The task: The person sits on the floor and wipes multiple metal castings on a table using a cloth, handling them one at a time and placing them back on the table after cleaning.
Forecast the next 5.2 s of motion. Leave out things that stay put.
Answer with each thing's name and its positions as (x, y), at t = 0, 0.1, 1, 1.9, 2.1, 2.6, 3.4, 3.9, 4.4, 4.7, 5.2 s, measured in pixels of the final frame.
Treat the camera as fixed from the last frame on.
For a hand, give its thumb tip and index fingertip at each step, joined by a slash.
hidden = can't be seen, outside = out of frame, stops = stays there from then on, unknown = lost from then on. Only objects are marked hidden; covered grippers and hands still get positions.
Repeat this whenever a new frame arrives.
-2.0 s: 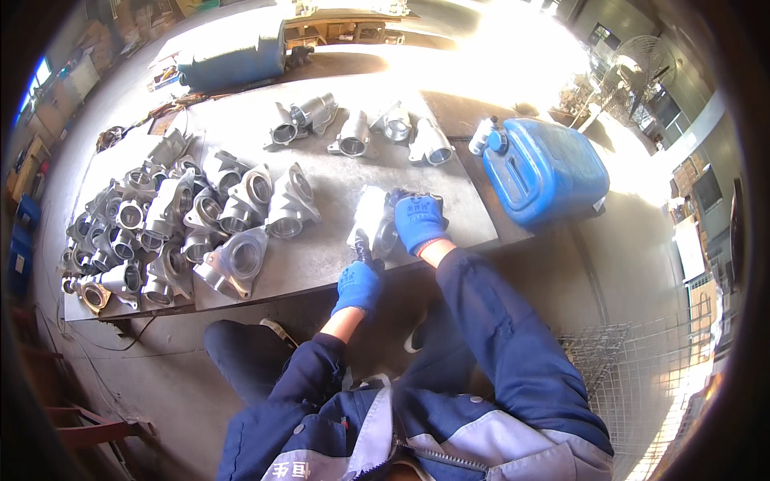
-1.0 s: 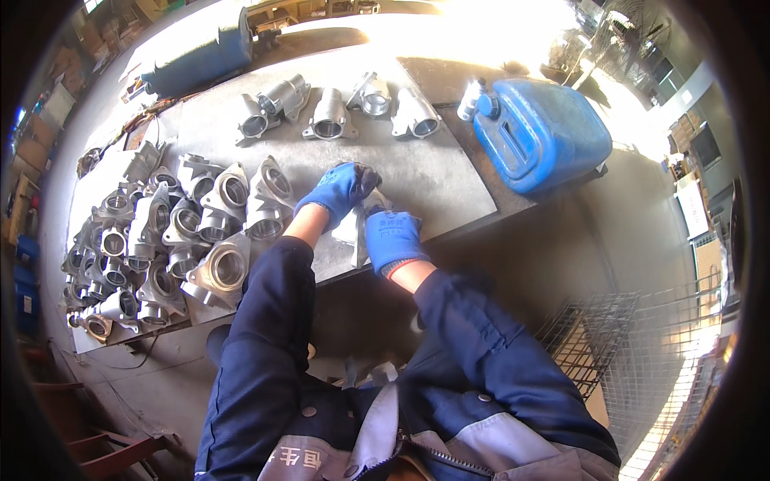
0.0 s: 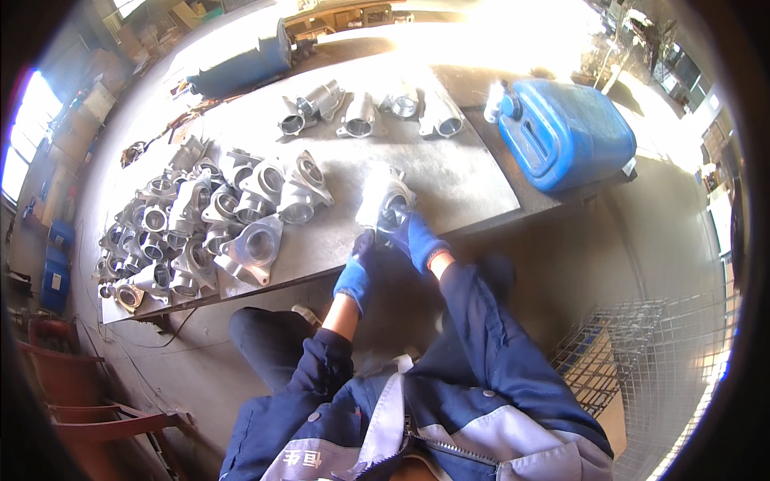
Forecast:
silver metal casting with triangular flange: (385, 202) (374, 199) (383, 190) (388, 182) (387, 178) (386, 178) (385, 179) (382, 201) (385, 210) (379, 208) (392, 205)
small dark metal hand tool: (389, 240) (391, 235) (408, 177) (414, 178) (415, 156) (405, 173) (383, 217) (394, 237) (398, 233) hidden hidden
left hand: (367, 234)/(371, 236) (359, 221)/(369, 228) (378, 166)/(380, 160) (381, 145)/(379, 155) (379, 139)/(380, 153) (382, 135)/(384, 151) (379, 136)/(378, 149) (382, 172)/(383, 172) (365, 151)/(375, 147) (353, 221)/(366, 192) (365, 216)/(371, 193)
right hand: (382, 217)/(382, 212) (376, 210)/(376, 204) (408, 185)/(409, 181) (409, 179)/(412, 182) (416, 157)/(416, 162) (406, 180)/(406, 180) (384, 223)/(383, 228) (396, 232)/(401, 219) (385, 224)/(388, 215) (391, 200)/(396, 196) (403, 217)/(406, 213)

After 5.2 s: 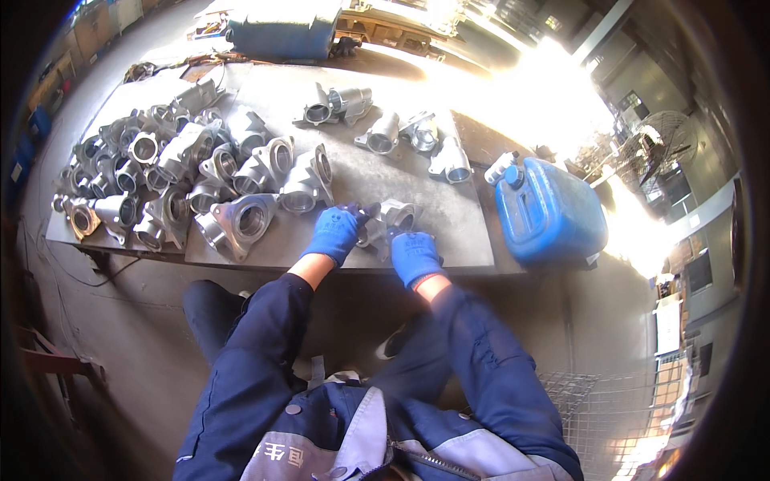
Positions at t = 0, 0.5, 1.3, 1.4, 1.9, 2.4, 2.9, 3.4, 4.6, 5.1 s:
silver metal casting with triangular flange: (387, 225) (385, 227) (388, 225) (387, 225) (389, 227) (396, 220) (394, 214) (396, 212) (114, 148) (104, 152)
small dark metal hand tool: hidden hidden (398, 254) (397, 254) (394, 266) (412, 233) (413, 219) (414, 204) (419, 327) (405, 328)
left hand: (359, 226)/(372, 207) (361, 227)/(374, 210) (358, 225)/(376, 206) (357, 224)/(376, 204) (350, 221)/(366, 206) (377, 243)/(377, 201) (375, 246)/(364, 233) (384, 246)/(370, 232) (149, 176)/(150, 173) (123, 174)/(119, 183)
right hand: (397, 239)/(399, 236) (404, 225)/(406, 223) (396, 256)/(397, 255) (395, 260)/(395, 260) (392, 276)/(393, 276) (415, 239)/(412, 239) (388, 254)/(388, 259) (421, 216)/(422, 214) (423, 302)/(418, 306) (404, 304)/(401, 309)

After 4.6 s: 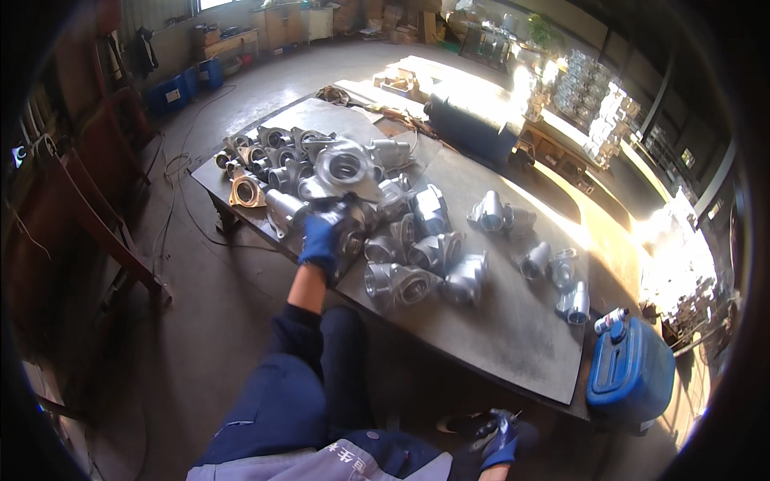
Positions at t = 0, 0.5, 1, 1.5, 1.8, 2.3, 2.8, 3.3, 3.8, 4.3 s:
silver metal casting with triangular flange: (340, 172) (300, 154) (317, 163) stops
silver metal casting with triangular flange: (534, 261) (534, 261) (534, 261) (536, 261) (525, 300) (505, 345) (495, 348) stops
small dark metal hand tool: (486, 430) (477, 426) (482, 418) (517, 408) (503, 391) (494, 371) (465, 379) (515, 364) (470, 379) (516, 363)
left hand: (345, 205)/(345, 202) (303, 179)/(295, 183) (323, 172)/(308, 167) (524, 273)/(537, 255) (523, 310)/(522, 294) (483, 350)/(524, 333) (475, 354)/(509, 344) (480, 354)/(515, 343) stops
right hand: (502, 412)/(495, 414) (487, 407)/(482, 410) (506, 394)/(490, 386) (541, 397)/(533, 381) (515, 383)/(507, 377) (491, 377)/(491, 381) (467, 378)/(461, 384) (518, 370)/(518, 366) (473, 379)/(474, 377) (516, 370)/(515, 369)

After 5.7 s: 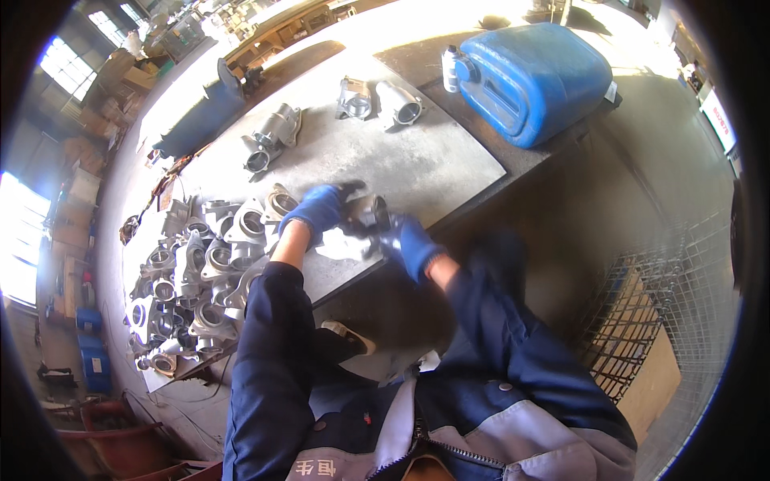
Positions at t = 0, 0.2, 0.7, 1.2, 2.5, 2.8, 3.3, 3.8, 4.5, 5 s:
silver metal casting with triangular flange: (354, 228) (356, 215) (381, 204) (380, 205) (380, 228) (385, 238) (386, 231) (394, 231) (400, 228) (398, 224)
small dark metal hand tool: (380, 234) (389, 221) (410, 191) (406, 204) (433, 240) (434, 229) (426, 225) (425, 222) (425, 262) (432, 207)
left hand: (353, 225)/(361, 189) (348, 228)/(348, 195) (362, 206)/(360, 196) (367, 199)/(359, 202) (362, 232)/(352, 222) (358, 238)/(355, 235) (370, 237)/(368, 232) (381, 241)/(372, 223) (381, 228)/(380, 215) (375, 211)/(377, 203)
right hand: (368, 229)/(369, 224) (366, 199)/(366, 205) (416, 189)/(416, 190) (408, 206)/(412, 206) (415, 252)/(417, 250) (417, 240)/(418, 238) (424, 232)/(427, 218) (427, 238)/(429, 221) (425, 260)/(430, 258) (436, 212)/(438, 210)

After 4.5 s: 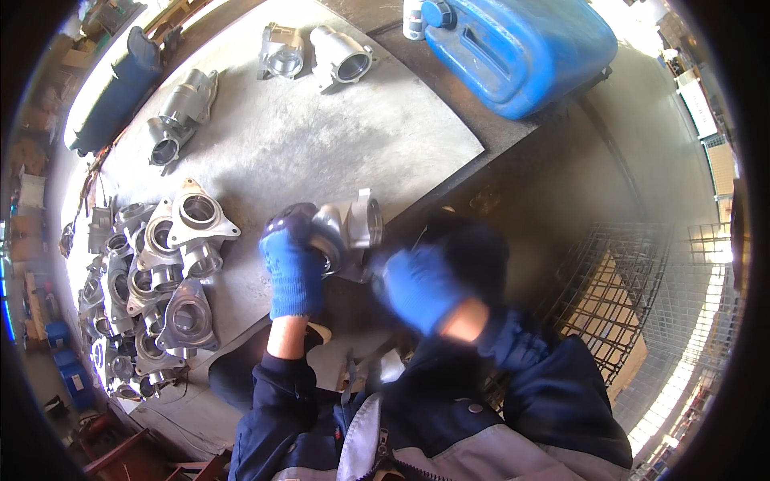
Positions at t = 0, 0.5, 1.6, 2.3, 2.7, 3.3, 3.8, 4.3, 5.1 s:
silver metal casting with triangular flange: (345, 230) (342, 223) (320, 187) (327, 191) (329, 191) (333, 190) (327, 189) (333, 194) (325, 371)
small dark metal hand tool: (380, 274) (387, 196) (373, 180) (370, 202) (371, 180) (376, 179) (376, 184) (395, 214) (428, 400)
left hand: (320, 232)/(316, 215) (311, 207)/(312, 196) (305, 200)/(309, 157) (313, 210)/(309, 161) (316, 209)/(312, 161) (321, 207)/(314, 159) (317, 204)/(313, 156) (319, 203)/(315, 169) (329, 412)/(289, 360)
right hand: (380, 274)/(386, 267) (392, 203)/(394, 199) (377, 185)/(377, 181) (377, 200)/(376, 194) (378, 184)/(381, 186) (387, 182)/(385, 182) (386, 186)/(387, 186) (384, 209)/(387, 209) (386, 401)/(382, 352)

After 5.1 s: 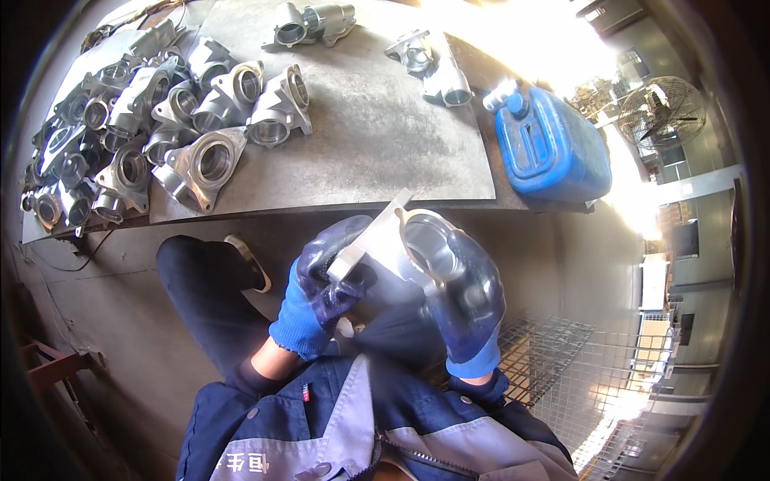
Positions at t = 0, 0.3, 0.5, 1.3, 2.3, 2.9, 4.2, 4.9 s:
silver metal casting with triangular flange: (395, 247) (392, 248) (385, 244) (386, 254) (352, 143) (371, 156) (370, 160) (373, 144)
small dark metal hand tool: (469, 295) (463, 299) (453, 291) (466, 305) (415, 259) (396, 185) (408, 171) (405, 122)
left hand: (375, 288)/(362, 226) (376, 288)/(361, 232) (353, 288)/(348, 230) (355, 288)/(346, 239) (356, 178)/(380, 148) (339, 184)/(342, 137) (343, 201)/(341, 152) (365, 189)/(345, 149)
right hand: (427, 295)/(451, 245) (420, 298)/(441, 248) (408, 293)/(430, 259) (433, 292)/(426, 260) (423, 243)/(418, 229) (400, 192)/(399, 191) (408, 177)/(407, 176) (410, 130)/(406, 126)

